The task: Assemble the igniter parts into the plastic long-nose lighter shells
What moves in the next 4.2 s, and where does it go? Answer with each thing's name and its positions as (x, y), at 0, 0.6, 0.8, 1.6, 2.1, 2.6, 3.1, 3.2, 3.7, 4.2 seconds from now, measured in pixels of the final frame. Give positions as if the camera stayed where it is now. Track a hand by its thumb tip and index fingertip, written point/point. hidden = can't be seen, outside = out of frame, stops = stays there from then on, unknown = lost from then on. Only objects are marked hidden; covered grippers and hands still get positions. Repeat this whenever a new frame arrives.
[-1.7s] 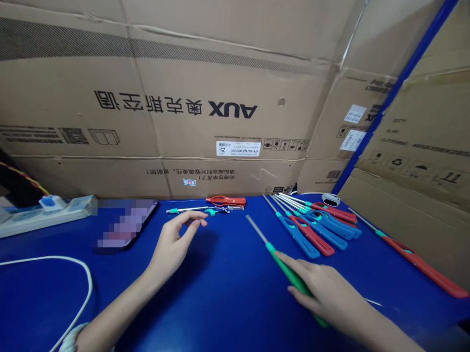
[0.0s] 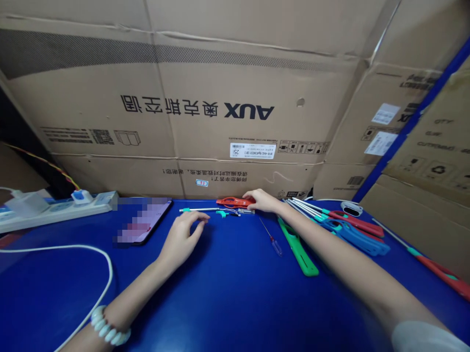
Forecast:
red lighter shell cover half: (235, 200) (234, 207) (234, 220) (234, 233) (237, 233) (247, 232) (241, 234) stops
red lighter shell base half: (236, 204) (237, 211) (235, 226) (242, 257) stops
metal nozzle tube with igniter wires: (202, 209) (186, 209) (204, 223) (182, 267) (178, 264) stops
green plastic trigger: (222, 213) (222, 213) (215, 232) (206, 289) stops
clear gas tank: (247, 211) (247, 211) (247, 234) (247, 267) (245, 272) (257, 263) (260, 245) (259, 245) (254, 250) (246, 255)
left hand: (204, 222)/(209, 221) (210, 207)/(213, 202) (205, 221)/(209, 221) (193, 269)/(199, 272) (224, 248)/(226, 253) (246, 226)/(244, 234) (245, 234)/(239, 236) (243, 240)/(239, 241) (247, 248)/(234, 242) (245, 256)/(226, 249)
right hand: (248, 209)/(242, 200) (249, 215)/(242, 209) (248, 230)/(240, 222) (253, 243)/(240, 227) (248, 276)/(249, 270) (259, 264)/(262, 264) (261, 248)/(263, 249) (260, 250)/(261, 249) (253, 256)/(249, 253) (251, 258)/(246, 261)

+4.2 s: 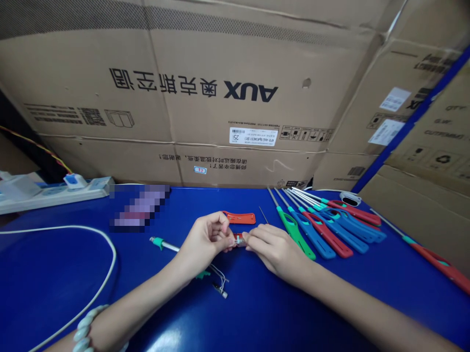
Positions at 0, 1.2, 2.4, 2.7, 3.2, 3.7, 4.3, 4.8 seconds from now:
metal nozzle tube with igniter wires: (173, 247) (173, 247) (173, 247) (173, 247) (187, 257) (191, 256) (181, 259) (173, 254)
clear gas tank: (244, 241) (244, 240) (245, 244) (246, 237) (255, 233) (238, 266) (241, 257) (246, 242)
left hand: (242, 240)/(223, 234) (243, 237)/(236, 238) (242, 243)/(231, 257) (242, 237)/(238, 250) (209, 259)/(213, 262) (185, 258)/(192, 258) (229, 258)/(227, 258) (234, 242)/(231, 247)
right hand: (248, 243)/(243, 246) (248, 244)/(244, 245) (252, 245)/(246, 248) (250, 241)/(247, 244) (253, 237)/(251, 235) (239, 272)/(237, 272) (243, 259)/(237, 264) (244, 245)/(243, 246)

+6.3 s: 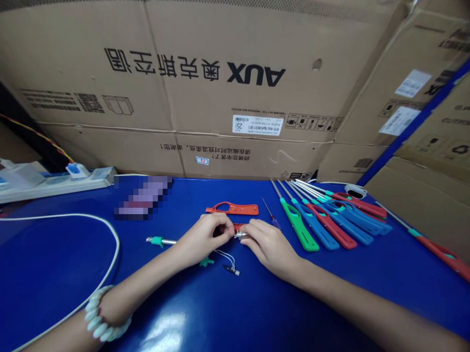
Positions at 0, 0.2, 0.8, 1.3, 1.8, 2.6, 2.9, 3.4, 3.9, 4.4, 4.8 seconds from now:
red lighter shell base half: (238, 228) (238, 228) (238, 228) (238, 228) (238, 228) (238, 228) (238, 228) (235, 229) (248, 244) stops
metal nozzle tube with igniter wires: (175, 242) (174, 242) (175, 243) (180, 243) (181, 242) (185, 244) (186, 245) (187, 247) stops
clear gas tank: (243, 235) (242, 234) (243, 234) (243, 235) (241, 237) (241, 249) (237, 262) (248, 255) (248, 254) (246, 256) (252, 238)
left hand: (235, 232)/(232, 240) (234, 230)/(230, 239) (233, 232)/(232, 239) (231, 232)/(231, 240) (228, 234)/(231, 243) (182, 247)/(188, 243) (182, 249)/(191, 249) (213, 232)/(222, 231) (208, 233)/(207, 239) (193, 255)/(197, 252) (186, 251)/(192, 248)
right hand: (243, 238)/(241, 239) (242, 238)/(240, 239) (242, 237)/(241, 238) (242, 238)/(241, 240) (241, 241)/(240, 244) (235, 264)/(241, 255) (231, 269)/(234, 266) (247, 257)/(246, 261) (243, 268)/(246, 260) (239, 268)/(245, 258) (247, 246)/(249, 243)

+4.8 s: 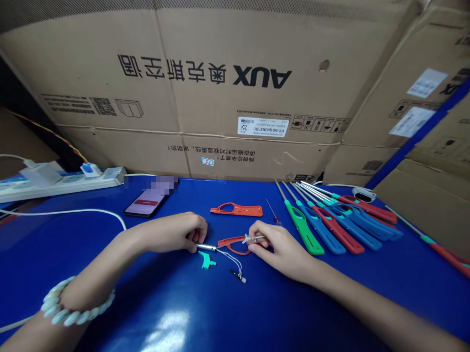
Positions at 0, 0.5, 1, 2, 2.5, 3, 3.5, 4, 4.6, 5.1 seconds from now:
metal nozzle tube with igniter wires: (195, 245) (201, 233) (211, 237) (206, 244) (208, 242) (212, 241) stops
clear gas tank: (256, 239) (268, 222) (272, 221) (265, 234) (261, 235) (261, 233) (260, 230) (267, 236) (265, 240) (263, 240)
left hand: (191, 250)/(197, 247) (212, 238)/(222, 238) (225, 236)/(227, 238) (214, 245)/(219, 247) (217, 243)/(218, 245) (217, 236)/(220, 244) stops
right hand: (251, 247)/(253, 244) (261, 227)/(262, 226) (262, 222)/(264, 224) (261, 237)/(260, 237) (256, 238)/(255, 237) (263, 230)/(258, 235) (261, 228)/(258, 230) (265, 238)/(262, 238) (264, 241)/(264, 243) (263, 242)/(262, 243)

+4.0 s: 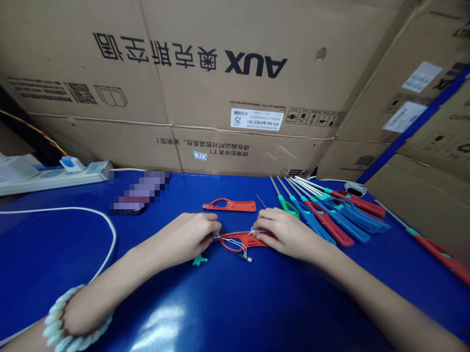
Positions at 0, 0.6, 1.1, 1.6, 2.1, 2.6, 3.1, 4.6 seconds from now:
metal nozzle tube with igniter wires: (203, 238) (204, 237) (204, 237) (193, 237) (190, 239) (189, 238) (184, 235) (177, 232)
clear gas tank: (260, 232) (258, 236) (256, 236) (252, 240) hidden hidden hidden hidden
left hand: (206, 235)/(209, 242) (208, 233)/(211, 240) (208, 233)/(212, 241) (226, 232)/(228, 237) (225, 234)/(226, 241) (223, 234)/(231, 239) (225, 238)/(226, 242) (190, 257)/(202, 262)
right hand: (258, 234)/(255, 234) (257, 237)/(257, 238) (256, 238)/(255, 238) (254, 237)/(244, 236) (253, 238)/(244, 237) (254, 237)/(244, 238) (254, 236)/(243, 237) (245, 242)/(249, 244)

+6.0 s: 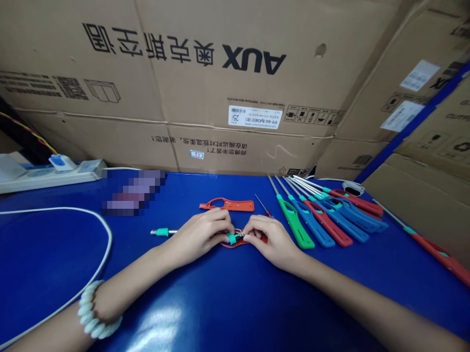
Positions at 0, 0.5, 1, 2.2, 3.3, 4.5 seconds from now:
left hand: (231, 234)/(232, 239) (232, 231)/(232, 233) (229, 228)/(232, 231) (227, 228)/(233, 234) (229, 235)/(230, 238) (220, 233)/(225, 239)
right hand: (245, 236)/(246, 242) (245, 236)/(245, 240) (245, 235)/(245, 239) (246, 237)/(248, 242) (247, 241)/(246, 246) (241, 240)/(235, 238)

